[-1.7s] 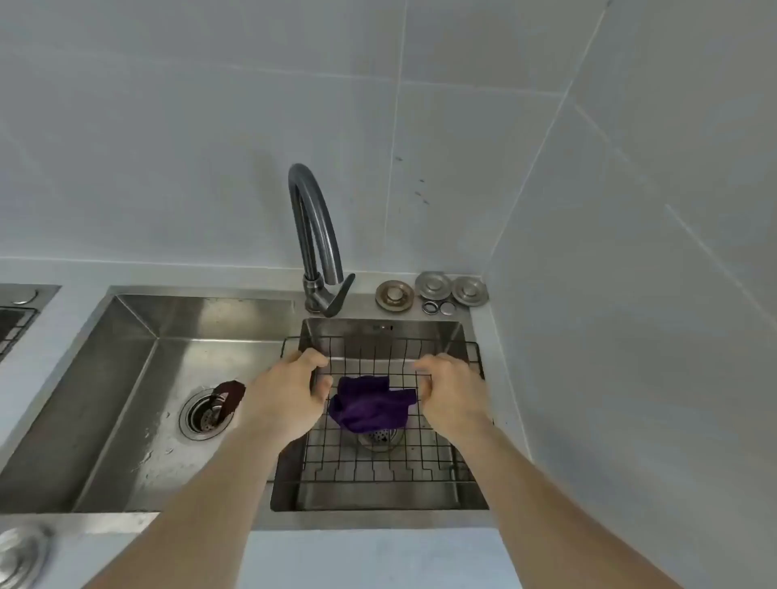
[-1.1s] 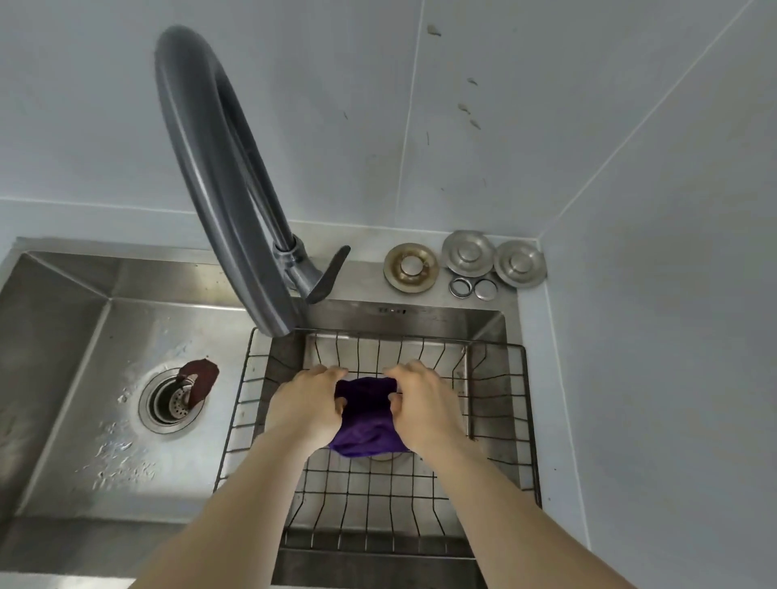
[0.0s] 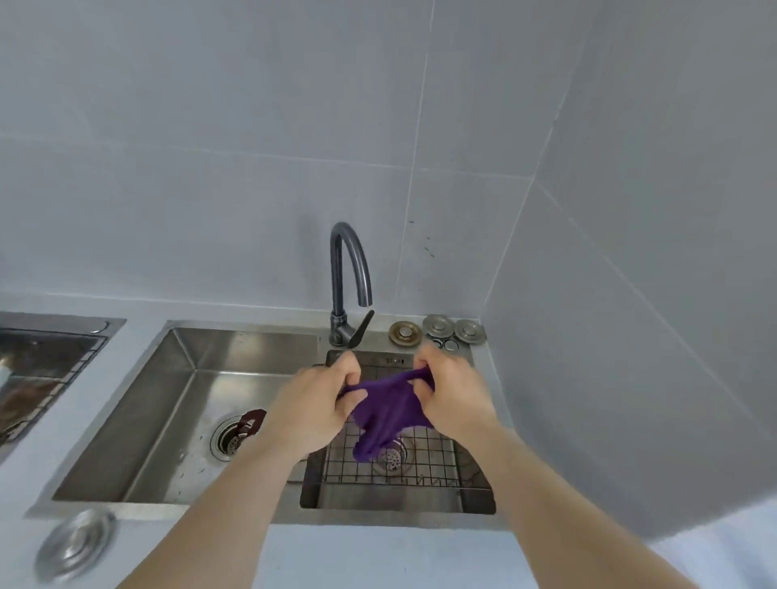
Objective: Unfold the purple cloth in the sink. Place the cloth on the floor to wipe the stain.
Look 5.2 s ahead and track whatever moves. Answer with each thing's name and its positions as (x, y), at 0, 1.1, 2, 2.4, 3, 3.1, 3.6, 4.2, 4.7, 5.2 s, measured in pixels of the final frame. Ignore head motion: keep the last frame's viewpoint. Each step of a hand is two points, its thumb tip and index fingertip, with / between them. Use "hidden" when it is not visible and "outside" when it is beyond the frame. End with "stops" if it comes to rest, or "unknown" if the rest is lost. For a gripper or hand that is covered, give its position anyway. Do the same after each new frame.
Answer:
purple cloth: (386, 410) hidden hidden outside outside outside outside outside outside outside
left hand: (363, 387)/(349, 383) outside outside outside outside outside outside outside outside outside
right hand: (419, 383)/(418, 374) outside outside outside outside outside outside outside outside outside

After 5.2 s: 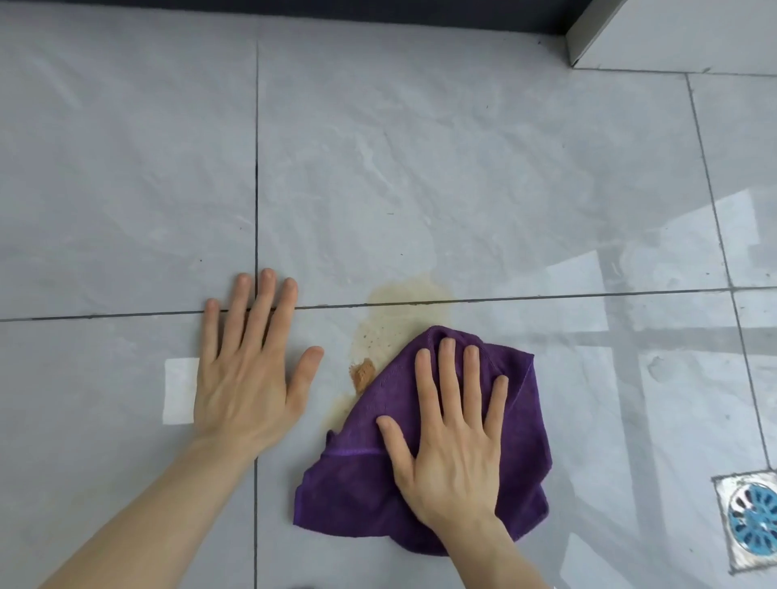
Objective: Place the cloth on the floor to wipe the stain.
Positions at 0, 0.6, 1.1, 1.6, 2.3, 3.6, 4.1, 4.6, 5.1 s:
purple cloth: (419, 443) (437, 379) (444, 366) (407, 303) (462, 361) (402, 395) (372, 331) (396, 256) (419, 343)
left hand: (312, 346)/(283, 286) (310, 344)/(283, 284) (307, 345)/(283, 284) (304, 341)/(281, 285) (323, 369)/(293, 304) (307, 345)/(277, 283) (291, 341)/(274, 284) (299, 340)/(272, 281) (302, 343)/(272, 283)
right hand: (390, 415)/(431, 355) (432, 340)/(426, 298) (376, 369)/(359, 321) (340, 339)/(316, 304) (403, 377)/(392, 327) (358, 423)/(350, 361) (332, 336)/(316, 293) (369, 231)/(367, 191) (395, 325)/(398, 277)

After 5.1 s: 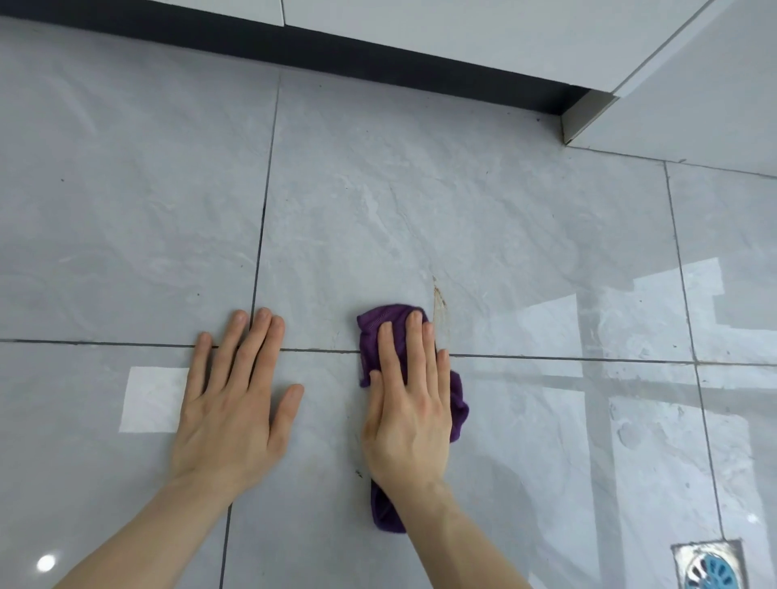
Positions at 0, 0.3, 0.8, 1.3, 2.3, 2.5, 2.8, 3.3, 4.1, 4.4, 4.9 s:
purple cloth: (407, 395) (403, 437) (388, 426) (419, 438) (441, 300) (424, 357) (394, 441) (380, 447) (342, 465) (362, 464) (441, 358)
right hand: (385, 374)/(392, 327) (370, 409)/(386, 358) (394, 449)/(381, 413) (454, 364)/(482, 338) (410, 294)/(416, 255) (387, 360)/(394, 314) (346, 454)/(357, 395) (376, 475)/(377, 423) (274, 476)/(299, 410) (309, 467)/(315, 416) (409, 338)/(418, 298)

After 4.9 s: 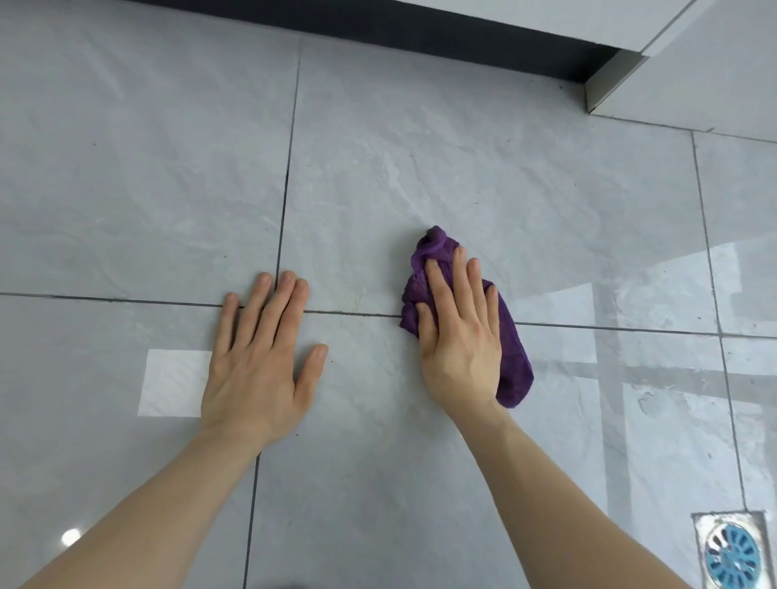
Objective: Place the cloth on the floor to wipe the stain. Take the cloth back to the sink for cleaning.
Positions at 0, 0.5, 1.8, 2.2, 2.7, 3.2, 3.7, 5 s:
purple cloth: (461, 322) (458, 399) (427, 321) (426, 425) (421, 435) (403, 479) outside hidden
left hand: (316, 344)/(292, 283) (304, 338)/(296, 283) (300, 340)/(282, 283) (300, 342)/(283, 282) (417, 472)/(450, 376) (353, 522)/(389, 479) outside unknown
right hand: (430, 302)/(438, 264) (438, 378)/(432, 346) (391, 316)/(399, 277) (378, 435)/(379, 386) (410, 474)/(441, 399) (447, 520)/(419, 492) outside unknown

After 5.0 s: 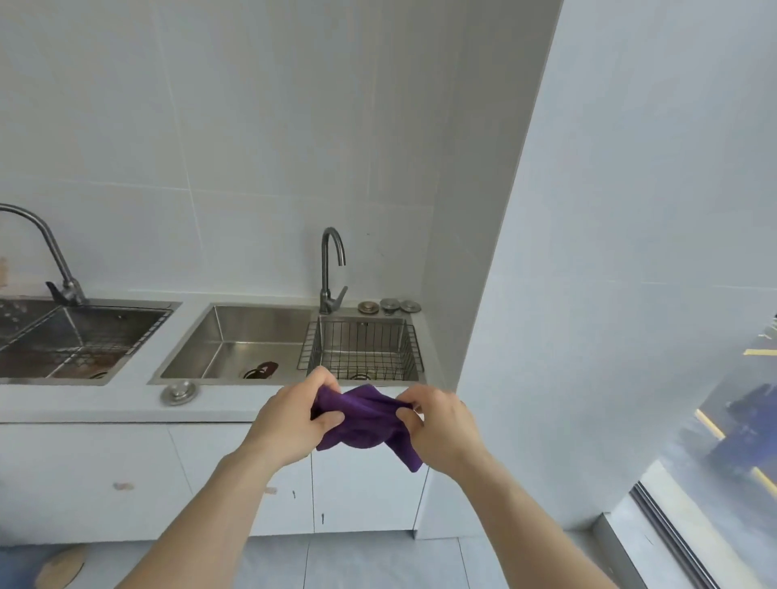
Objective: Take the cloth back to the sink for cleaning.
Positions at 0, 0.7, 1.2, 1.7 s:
purple cloth: (365, 419) (334, 336) (349, 323) (358, 337)
left hand: (335, 414)/(334, 400) (316, 328)/(314, 321) (337, 321)/(335, 316) (345, 337)/(345, 333)
right hand: (405, 409)/(394, 405) (365, 330)/(357, 328) (367, 318)/(364, 319) (375, 343)/(371, 338)

